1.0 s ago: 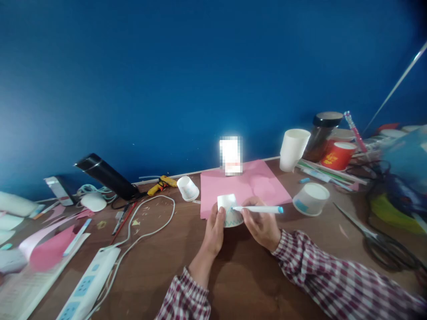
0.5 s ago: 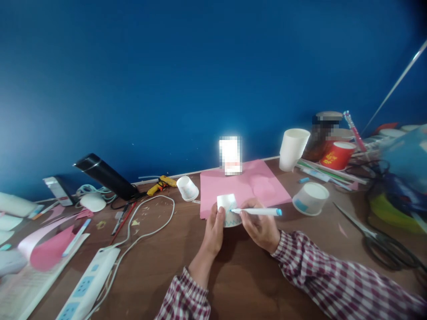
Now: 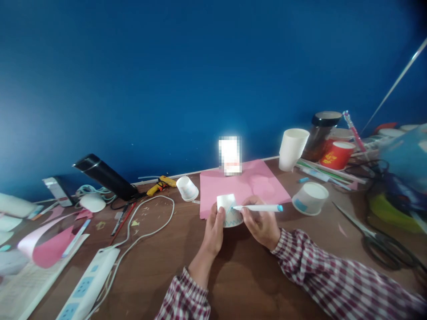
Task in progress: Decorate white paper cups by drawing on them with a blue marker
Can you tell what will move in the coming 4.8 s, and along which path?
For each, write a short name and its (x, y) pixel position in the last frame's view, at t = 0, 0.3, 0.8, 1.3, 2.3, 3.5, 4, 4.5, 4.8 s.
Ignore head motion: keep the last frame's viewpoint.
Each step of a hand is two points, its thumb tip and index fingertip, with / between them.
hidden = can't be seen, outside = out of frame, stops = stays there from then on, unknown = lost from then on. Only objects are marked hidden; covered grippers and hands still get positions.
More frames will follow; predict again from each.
right hand: (244, 207)/(243, 209) (245, 207)/(244, 207) (244, 209)/(243, 208) (249, 199)/(247, 198) (245, 205)/(243, 204) (243, 208)/(241, 208) (244, 206)/(243, 205) (244, 208)/(242, 208) (245, 205)/(244, 204)

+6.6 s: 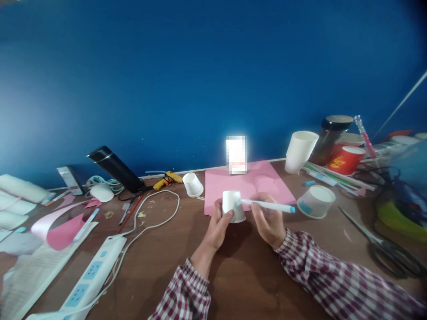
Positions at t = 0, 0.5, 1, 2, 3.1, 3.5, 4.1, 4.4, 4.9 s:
left hand: (231, 208)/(229, 200) (232, 208)/(231, 202) (232, 208)/(231, 202) (238, 210)/(234, 203) (239, 212)/(235, 205) (238, 211)/(234, 204) (241, 214)/(236, 204) stops

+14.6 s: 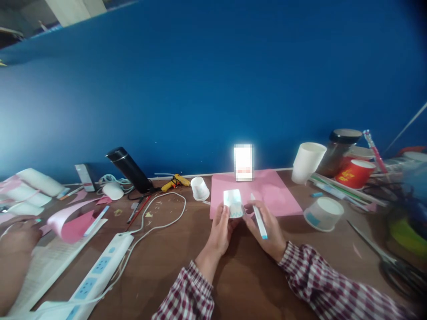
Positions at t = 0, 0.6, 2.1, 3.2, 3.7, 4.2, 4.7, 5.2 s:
left hand: (227, 205)/(235, 200) (228, 206)/(231, 200) (238, 209)/(233, 202) (245, 216)/(234, 203) stops
right hand: (246, 215)/(248, 206) (250, 211)/(249, 203) stops

